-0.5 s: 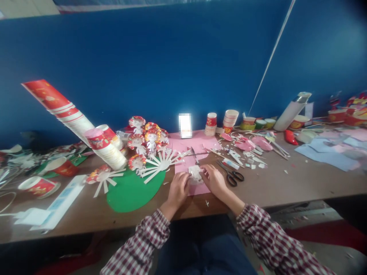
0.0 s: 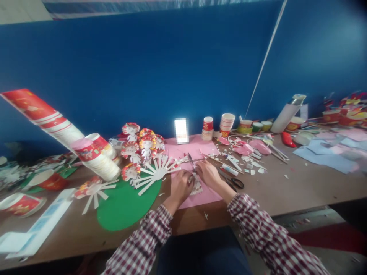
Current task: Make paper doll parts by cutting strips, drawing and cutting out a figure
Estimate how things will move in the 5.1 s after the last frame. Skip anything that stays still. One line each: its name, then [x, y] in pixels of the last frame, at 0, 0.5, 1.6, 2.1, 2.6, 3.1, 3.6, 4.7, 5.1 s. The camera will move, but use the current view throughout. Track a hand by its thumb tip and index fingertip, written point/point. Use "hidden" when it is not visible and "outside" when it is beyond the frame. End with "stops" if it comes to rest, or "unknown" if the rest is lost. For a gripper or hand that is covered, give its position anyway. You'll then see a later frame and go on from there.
black pen: [191, 160] [191, 160] [191, 160] [191, 160] [191, 160] [191, 160] [191, 159] [197, 157] [202, 157]
left hand: [192, 179]/[193, 176] [192, 178]/[193, 177] [196, 193]/[195, 174] [191, 195]/[193, 179] [193, 194]/[192, 175] [190, 185]/[190, 184] [199, 198]/[195, 186] stops
right hand: [198, 169]/[196, 167] [198, 165]/[194, 163] [195, 166]/[194, 165] [195, 167]/[194, 165] [195, 166]/[194, 165] [196, 166]/[194, 165] [196, 165]/[194, 165] [197, 159]/[195, 157] [197, 159]/[197, 154]

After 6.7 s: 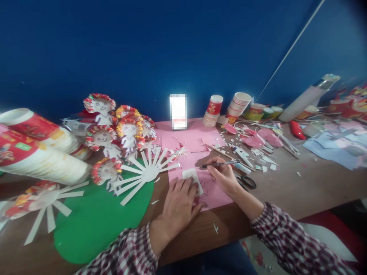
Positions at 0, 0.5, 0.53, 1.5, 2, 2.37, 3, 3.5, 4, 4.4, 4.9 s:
black pen: [218, 164] [213, 163] [213, 163] [212, 163] [213, 165] [211, 167] [210, 168] stops
left hand: [203, 203]/[197, 188] [190, 193]/[193, 179] [188, 192]/[193, 178] [192, 189]/[196, 184] stops
right hand: [206, 165]/[208, 165] [204, 164]/[206, 166] [205, 164]/[206, 166] [204, 164]/[206, 167] [204, 166]/[205, 169] [202, 168]/[202, 169] [200, 169]/[199, 170] stops

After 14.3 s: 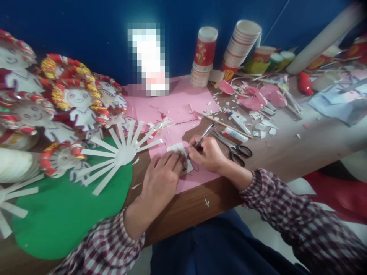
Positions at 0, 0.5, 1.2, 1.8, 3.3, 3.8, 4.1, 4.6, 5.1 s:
right hand: [191, 150]/[191, 152] [191, 151]/[191, 153] [191, 151]/[191, 153] [190, 151]/[191, 154] [192, 140]/[190, 140] [189, 147]/[188, 148] [188, 150]/[186, 151] [187, 151]/[184, 152] [188, 150]/[185, 147]

